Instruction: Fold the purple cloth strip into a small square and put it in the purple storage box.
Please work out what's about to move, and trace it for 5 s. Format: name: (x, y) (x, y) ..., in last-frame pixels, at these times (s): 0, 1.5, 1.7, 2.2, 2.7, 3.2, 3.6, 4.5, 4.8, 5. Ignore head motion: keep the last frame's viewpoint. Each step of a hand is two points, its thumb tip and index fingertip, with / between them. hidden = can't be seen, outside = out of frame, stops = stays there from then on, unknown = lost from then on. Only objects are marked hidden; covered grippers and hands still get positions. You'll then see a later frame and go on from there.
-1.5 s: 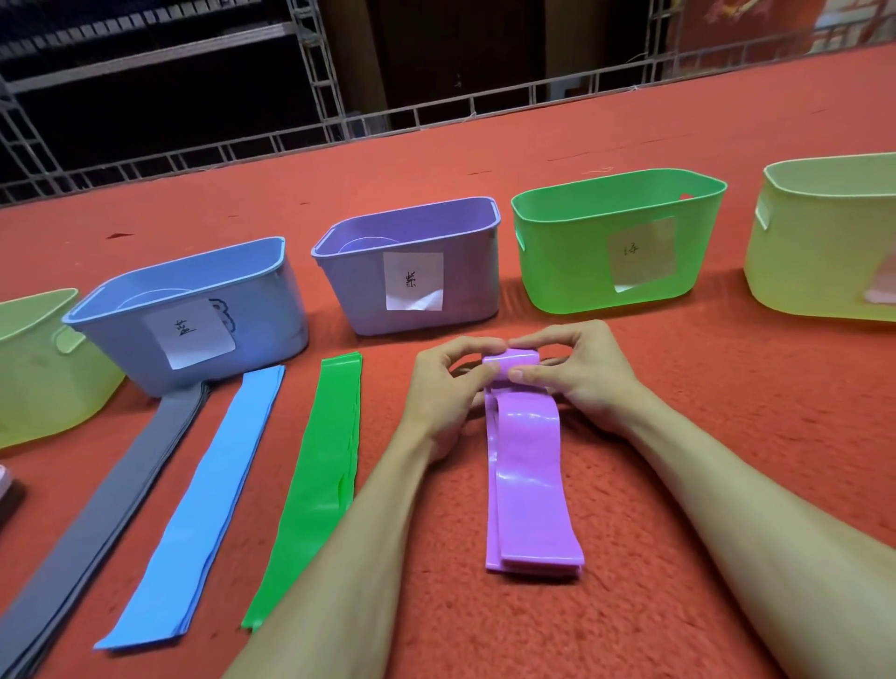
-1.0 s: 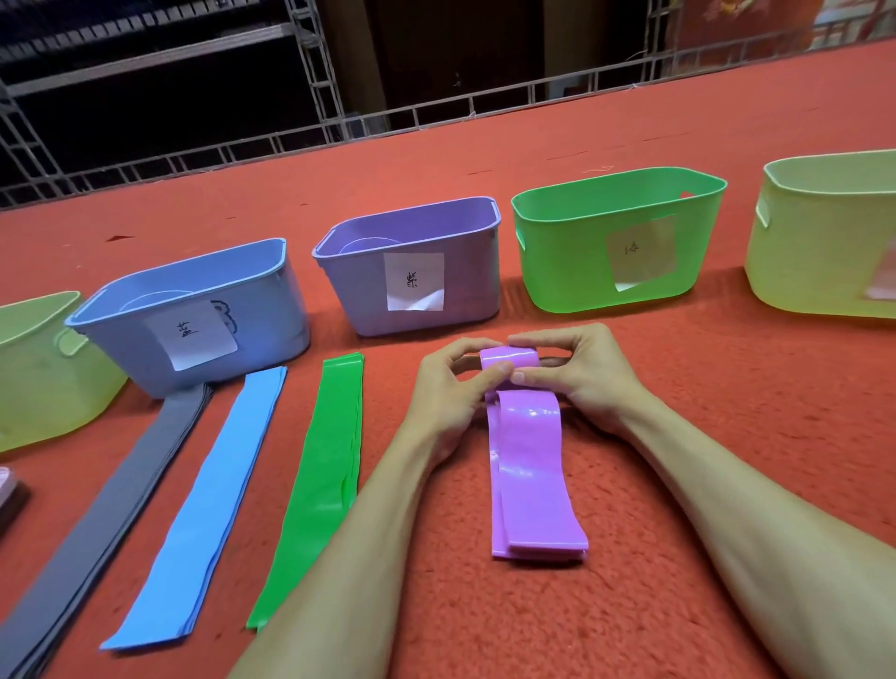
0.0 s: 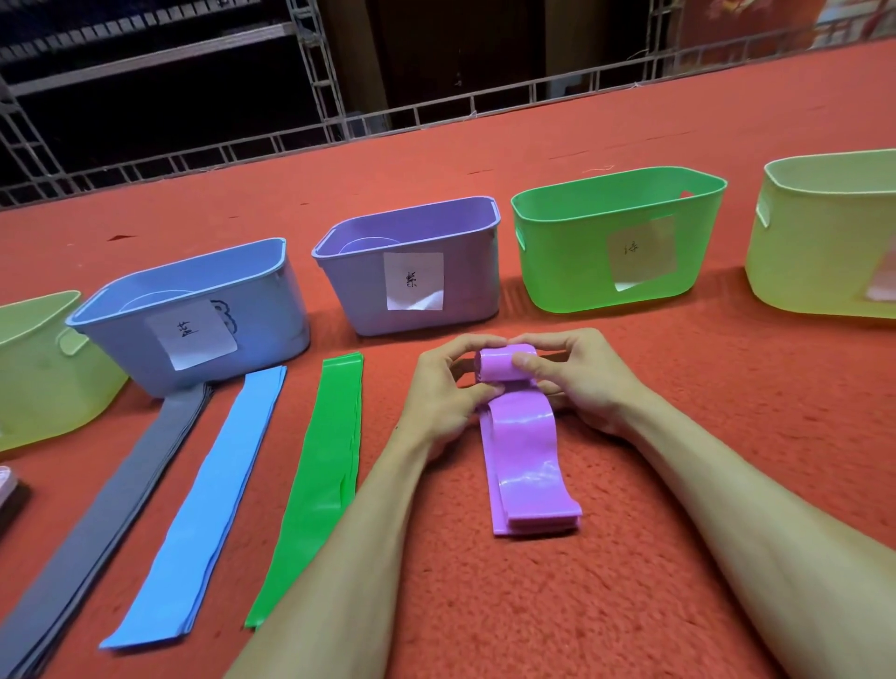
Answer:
purple cloth strip: (524, 441) (507, 413) (506, 412) (497, 413) (502, 404) (508, 399) (505, 399) (517, 379) stops
left hand: (504, 393)/(507, 346) (505, 393)/(502, 343) (504, 394)/(503, 336) (508, 388)/(501, 338) (511, 361)/(503, 340) (512, 387)/(497, 346) (514, 366)/(496, 349) (522, 391)/(498, 348) (523, 407)/(507, 355) (515, 373)/(504, 356)
right hand: (512, 360)/(497, 350) (509, 365)/(503, 340) (509, 359)/(505, 340) (510, 373)/(505, 338) (509, 384)/(509, 340) (508, 364)/(506, 336) (510, 391)/(505, 351) (513, 347)/(503, 330) (512, 375)/(505, 349) (514, 393)/(507, 352)

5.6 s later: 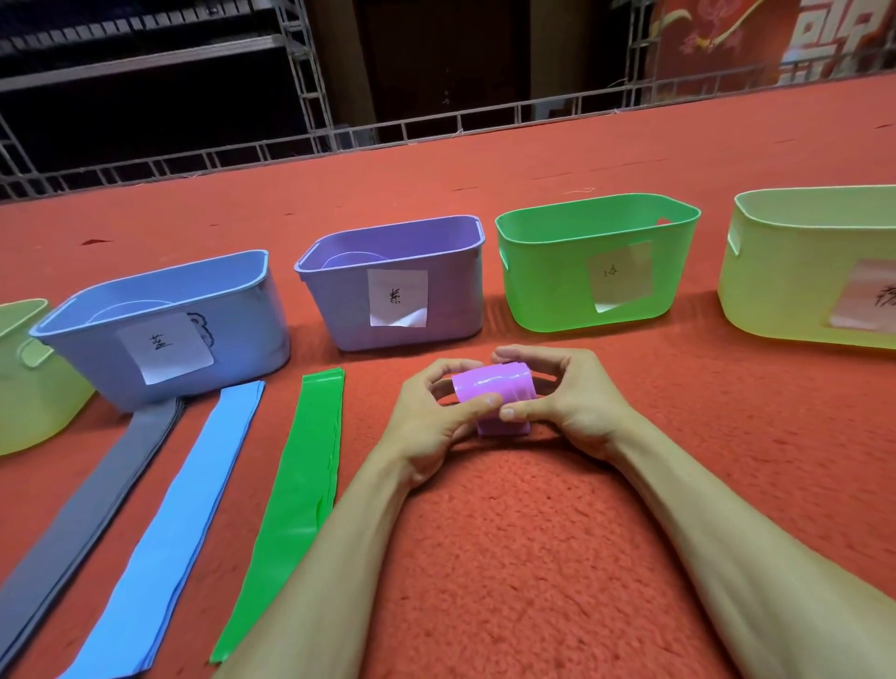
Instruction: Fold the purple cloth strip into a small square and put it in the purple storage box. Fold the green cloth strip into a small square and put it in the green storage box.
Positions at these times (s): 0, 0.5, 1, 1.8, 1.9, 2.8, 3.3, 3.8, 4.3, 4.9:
purple cloth strip: (496, 386) (497, 396) (499, 408) (501, 407) (499, 409) (420, 250) (386, 218) (395, 257) hidden hidden
green cloth strip: (297, 507) (297, 507) (297, 507) (297, 507) (297, 507) (297, 507) (297, 507) (297, 507) (297, 507) (318, 498)
left hand: (506, 405)/(488, 373) (504, 438)/(487, 381) (501, 445)/(492, 391) (503, 439)/(491, 395) (500, 440)/(491, 395) (418, 291)/(415, 238) (385, 247)/(383, 214) (399, 268)/(399, 247) (352, 268)/(347, 233) (319, 499)/(312, 446)
right hand: (502, 423)/(497, 357) (501, 429)/(491, 375) (506, 444)/(492, 388) (506, 445)/(493, 390) (501, 446)/(491, 389) (432, 291)/(427, 239) (399, 242)/(390, 212) (399, 271)/(401, 251) (365, 238)/(378, 225) (322, 385)/(340, 359)

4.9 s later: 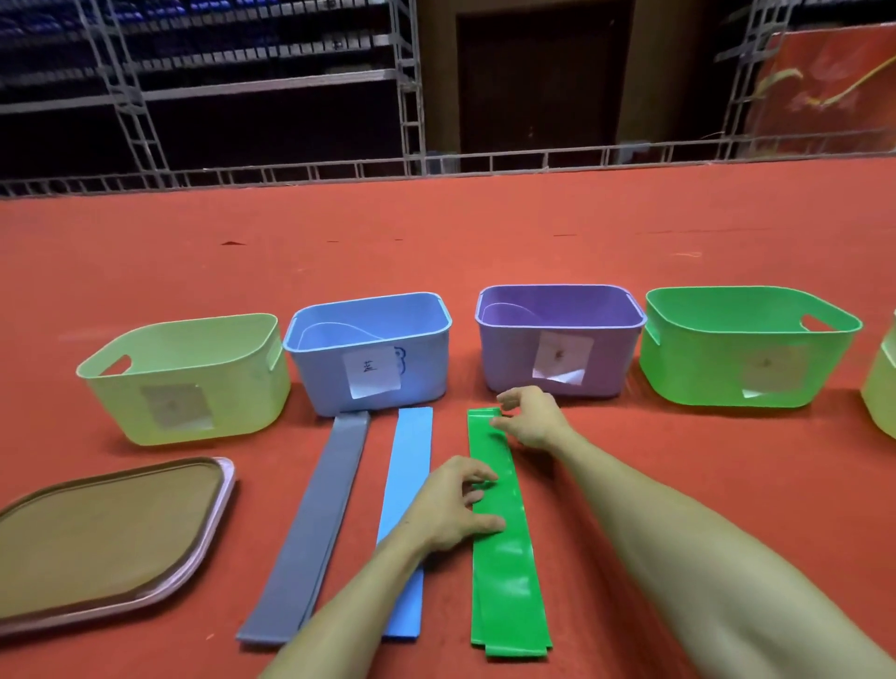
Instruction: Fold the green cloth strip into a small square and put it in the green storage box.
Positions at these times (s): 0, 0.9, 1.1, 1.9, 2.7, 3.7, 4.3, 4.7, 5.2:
green cloth strip: (504, 525) (522, 483) (597, 488) (760, 619) (727, 620) (721, 590) (725, 597) (728, 603) (729, 607)
left hand: (501, 525)/(493, 478) (531, 571)/(528, 490) (607, 618)/(601, 503) outside/(756, 646) (672, 463)/(667, 438) (676, 460)/(669, 452) (679, 469)/(689, 464) (682, 472)/(676, 472) (686, 479)/(687, 470)
right hand: (490, 423)/(499, 402) (537, 360)/(546, 346) (591, 325)/(599, 309) (688, 455)/(694, 444) (674, 468)/(688, 462) (713, 472)/(687, 470) (691, 468)/(686, 462) (694, 479)/(688, 470) (693, 469)/(697, 477)

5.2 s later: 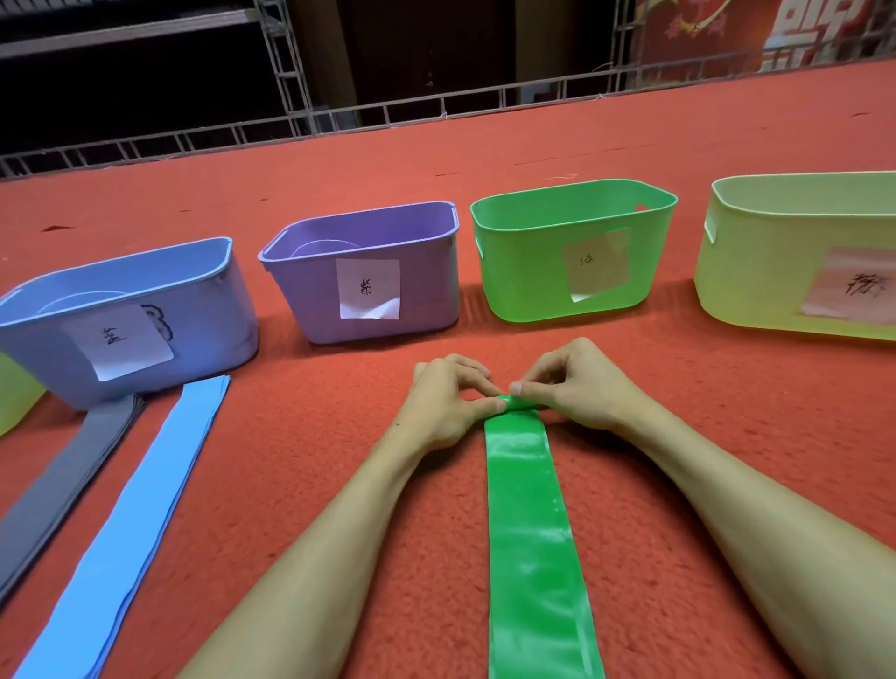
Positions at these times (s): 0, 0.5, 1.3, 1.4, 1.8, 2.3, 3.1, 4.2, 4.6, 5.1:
green cloth strip: (532, 539) (532, 545) (528, 529) (528, 525) (530, 519) (529, 512) (531, 485) (522, 448) (520, 442) (514, 433)
left hand: (506, 401)/(507, 391) (505, 413)/(505, 405) (502, 411)/(505, 393) (503, 409)/(502, 386) (512, 380)/(508, 380) (511, 391)/(503, 369) (515, 368)/(518, 370) (507, 364)/(510, 356) (512, 370)/(513, 356) (508, 393)/(507, 359)
right hand: (508, 389)/(513, 396) (513, 417)/(503, 405) (509, 401)/(510, 400) (509, 397)/(512, 393) (518, 395)/(513, 376) (518, 376)/(509, 364) (519, 383)/(519, 360) (520, 382)/(520, 351) (524, 385)/(518, 353) (520, 381)/(515, 358)

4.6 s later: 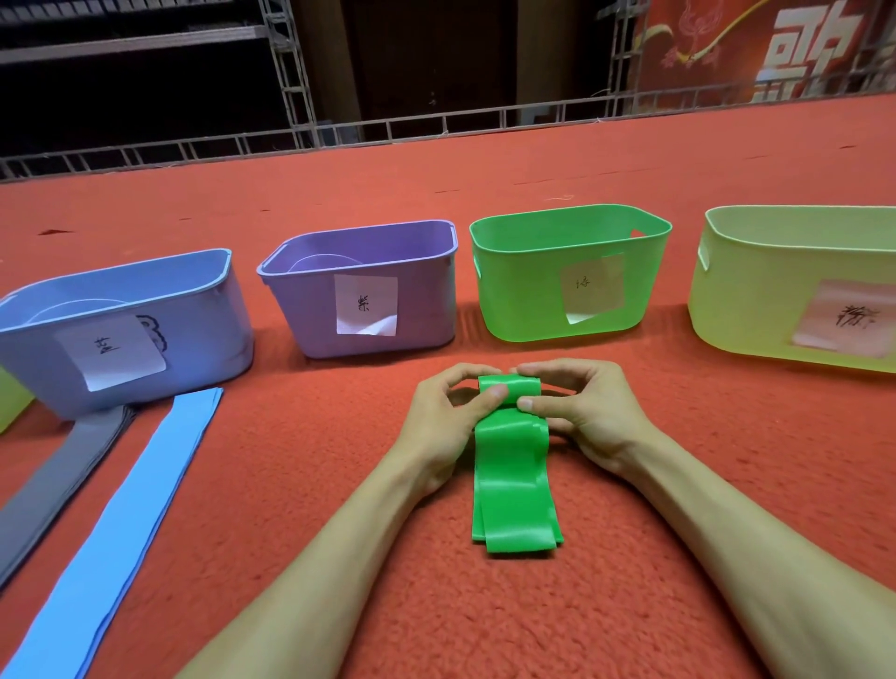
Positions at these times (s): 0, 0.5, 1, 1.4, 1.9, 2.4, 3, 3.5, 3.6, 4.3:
green cloth strip: (512, 465) (507, 454) (503, 443) (501, 437) (506, 440) (504, 428) (509, 420) (507, 409) (507, 406) (509, 396)
left hand: (506, 391)/(508, 377) (501, 414)/(502, 380) (503, 391)/(503, 378) (504, 406)/(494, 380) (502, 393)/(498, 373) (505, 396)/(496, 370) (507, 412)/(498, 374) (507, 409)/(494, 378) (506, 414)/(492, 378) (520, 410)/(502, 379)
right hand: (518, 407)/(513, 374) (514, 402)/(510, 379) (519, 420)/(518, 382) (525, 387)/(513, 365) (515, 406)/(510, 377) (518, 417)/(515, 369) (513, 400)/(510, 373) (517, 416)/(512, 371) stops

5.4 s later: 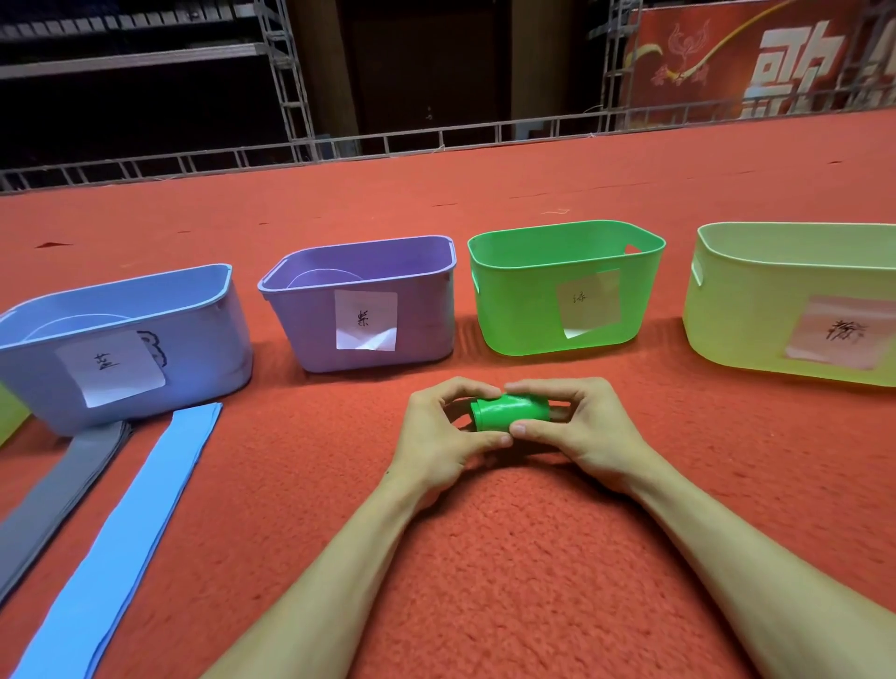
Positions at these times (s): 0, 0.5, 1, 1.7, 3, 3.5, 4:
green cloth strip: (510, 412) (513, 411) (515, 413) (513, 423) (554, 391) (590, 368) (607, 237)
left hand: (510, 445)/(499, 400) (511, 439)/(503, 399) (509, 441)/(507, 401) (515, 454)/(506, 413) (545, 417)/(539, 378) (581, 413)/(570, 351) (589, 269)/(593, 212)
right hand: (513, 435)/(505, 386) (513, 429)/(509, 390) (515, 433)/(511, 393) (512, 447)/(507, 405) (561, 432)/(555, 374) (600, 411)/(597, 344) (630, 274)/(627, 203)

